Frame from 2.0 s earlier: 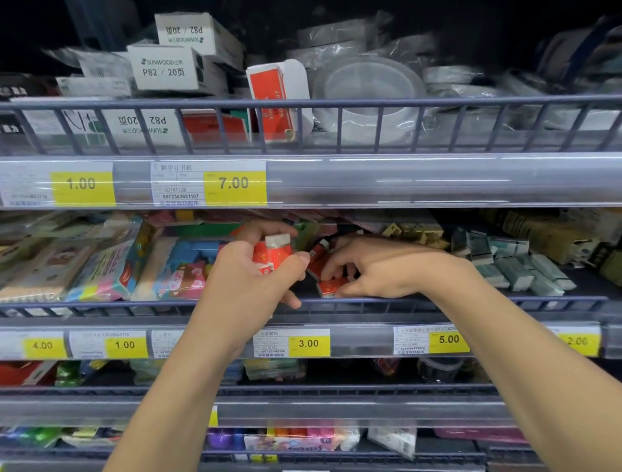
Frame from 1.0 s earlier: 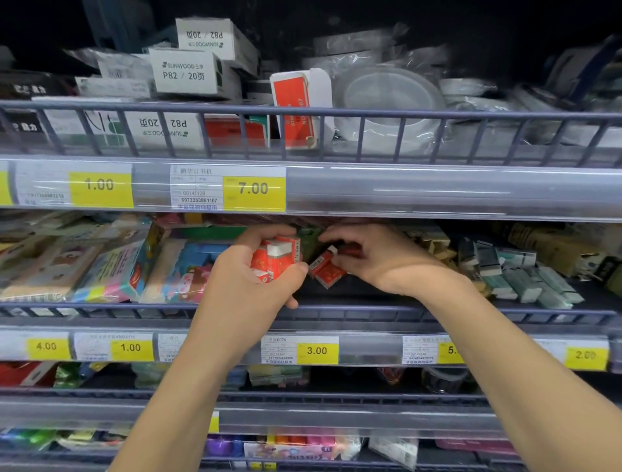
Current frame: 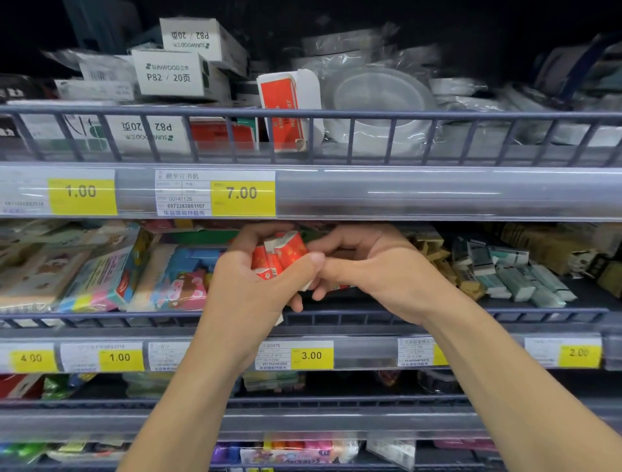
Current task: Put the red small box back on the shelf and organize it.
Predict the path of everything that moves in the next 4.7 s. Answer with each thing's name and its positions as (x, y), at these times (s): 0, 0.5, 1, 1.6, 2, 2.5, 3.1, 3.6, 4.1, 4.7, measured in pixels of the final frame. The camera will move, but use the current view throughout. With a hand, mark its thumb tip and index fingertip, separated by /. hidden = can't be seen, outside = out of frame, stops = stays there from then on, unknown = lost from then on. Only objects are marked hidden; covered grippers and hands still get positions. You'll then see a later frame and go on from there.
bunch of small red eraser boxes: (277, 256) (267, 259) (260, 267) (274, 465) outside outside hidden hidden outside outside
small red eraser box: (338, 287) (334, 281) (341, 259) outside outside outside outside outside outside outside
left hand: (319, 256)/(294, 235) (302, 263)/(288, 234) (294, 270)/(282, 240) outside/(298, 436) outside outside unknown
right hand: (314, 263)/(306, 253) (334, 290)/(324, 268) (337, 274)/(330, 251) outside outside outside outside outside outside outside

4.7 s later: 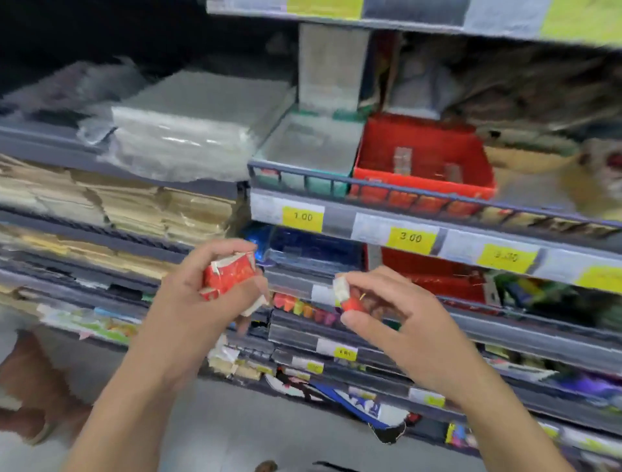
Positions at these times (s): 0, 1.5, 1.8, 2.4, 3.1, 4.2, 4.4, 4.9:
bunch of small red eraser boxes: (229, 275) (321, 109) (327, 110) (344, 111) (343, 119) (317, 116) (322, 115) (326, 122)
small red eraser box: (347, 296) (430, 172) (433, 176) (440, 184) hidden hidden hidden hidden
small red eraser box: hidden hidden hidden hidden (366, 124) (382, 142) (381, 143) hidden
left hand: (260, 285)/(252, 250) (357, 120)/(349, 87) (365, 117)/(355, 88) (381, 122)/(374, 89) (396, 137)/(372, 102) (347, 131)/(335, 93) (353, 132)/(345, 90) (369, 142)/(341, 112)
right hand: (346, 316)/(334, 286) (429, 174)/(422, 165) (433, 168)/(422, 165) (418, 184)/(421, 182) (365, 114)/(373, 111) (381, 143)/(372, 131) (380, 142)/(370, 126) (366, 115)/(353, 92)

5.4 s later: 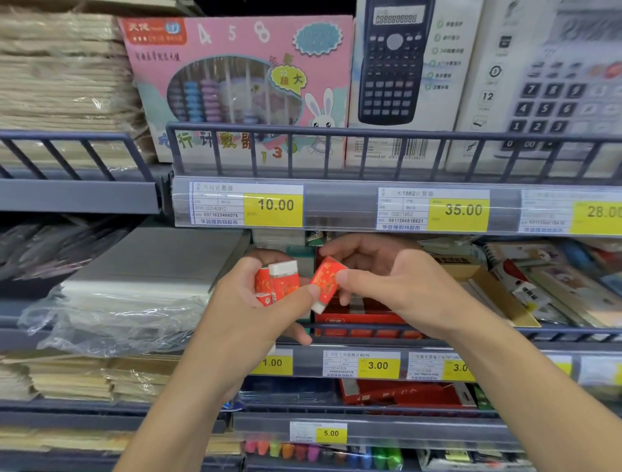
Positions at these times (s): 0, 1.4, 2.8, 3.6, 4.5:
small red eraser box: (326, 283) (374, 274) hidden hidden hidden
small red eraser box: hidden hidden (340, 263) (333, 284) hidden
left hand: (315, 286)/(292, 270) (305, 281)/(293, 261) (307, 267)/(293, 264) (308, 275)/(306, 272) (323, 286)/(299, 285)
right hand: (336, 276)/(323, 258) (368, 276)/(360, 266) (348, 279)/(363, 291) (335, 294)/(333, 280) (341, 290)/(325, 266)

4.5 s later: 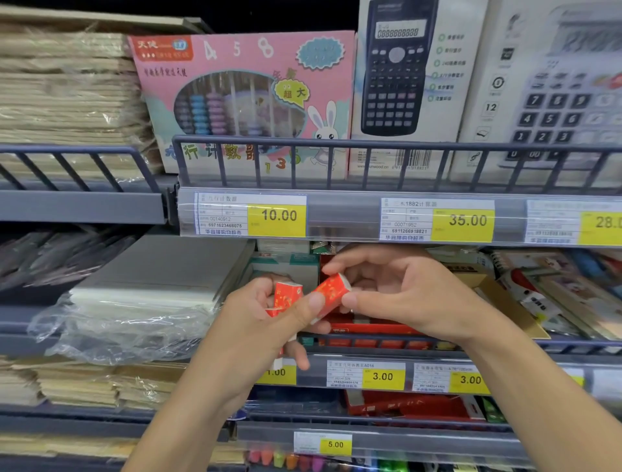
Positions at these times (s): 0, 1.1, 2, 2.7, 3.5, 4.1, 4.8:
bunch of small red eraser boxes: (286, 297) (287, 288) (287, 316) hidden hidden hidden hidden
small red eraser box: (329, 295) (384, 296) hidden hidden hidden hidden hidden
small red eraser box: hidden hidden (338, 299) (351, 271) (339, 308) stops
small red eraser box: hidden hidden hidden (268, 305) (277, 311) (291, 298) (328, 277)
left hand: (326, 297)/(303, 294) (309, 280)/(314, 283) (340, 306)/(337, 297) (308, 276)/(310, 279) (282, 295)/(289, 271) (294, 285)/(303, 270) (330, 288)/(322, 272)
right hand: (345, 300)/(329, 275) (379, 297)/(381, 289) (339, 305)/(326, 296) (353, 275)/(349, 281) (341, 316)/(336, 299) (334, 287)/(335, 278) (341, 276)/(342, 266)

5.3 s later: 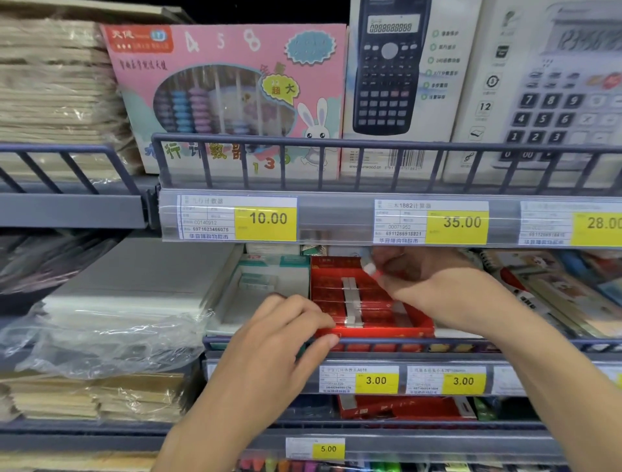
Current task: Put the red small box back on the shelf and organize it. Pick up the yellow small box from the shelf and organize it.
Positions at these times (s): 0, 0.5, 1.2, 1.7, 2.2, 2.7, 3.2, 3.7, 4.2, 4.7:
small red eraser box: (374, 272) (376, 305) (364, 315) hidden hidden hidden hidden hidden hidden hidden
left hand: (334, 337)/(332, 326) (333, 334)/(331, 326) (289, 343)/(300, 324) outside outside outside outside outside outside outside
right hand: (371, 273)/(369, 266) (367, 315)/(353, 302) (385, 330)/(373, 316) outside outside outside outside outside outside outside

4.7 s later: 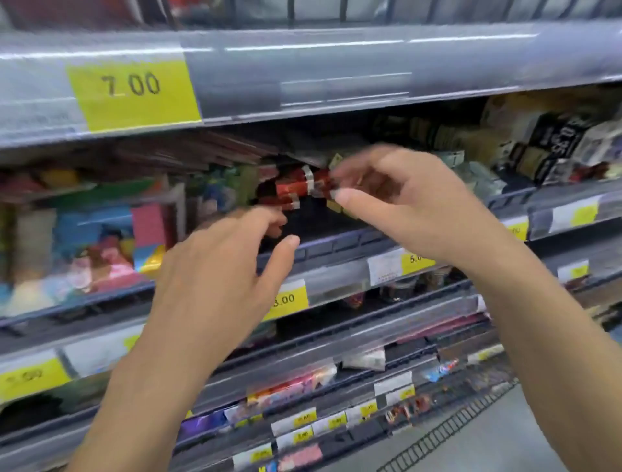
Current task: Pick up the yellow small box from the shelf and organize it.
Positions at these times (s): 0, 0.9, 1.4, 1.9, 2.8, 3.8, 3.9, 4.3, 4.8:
small red eraser box: (294, 183) (297, 169) (279, 202) (237, 185) (261, 194) (256, 174) (257, 174) (260, 174) (264, 174)
small red eraser box: (324, 183) hidden hidden hidden hidden (315, 180) (309, 189) (283, 188) (278, 197)
left hand: (291, 230)/(283, 224) (292, 221)/(278, 223) (324, 211)/(300, 191) (250, 171)/(253, 186) (308, 186)/(299, 182) (303, 170)/(285, 157) (313, 176)/(286, 158) (311, 179)/(294, 146) (310, 215)/(295, 174)
right hand: (337, 194)/(331, 181) (304, 187)/(283, 152) (304, 228)/(265, 195) (284, 213)/(272, 188) (293, 199)/(276, 178) (314, 164)/(302, 160) (310, 175)/(299, 169) (299, 183)/(299, 170) (294, 202)/(288, 179)

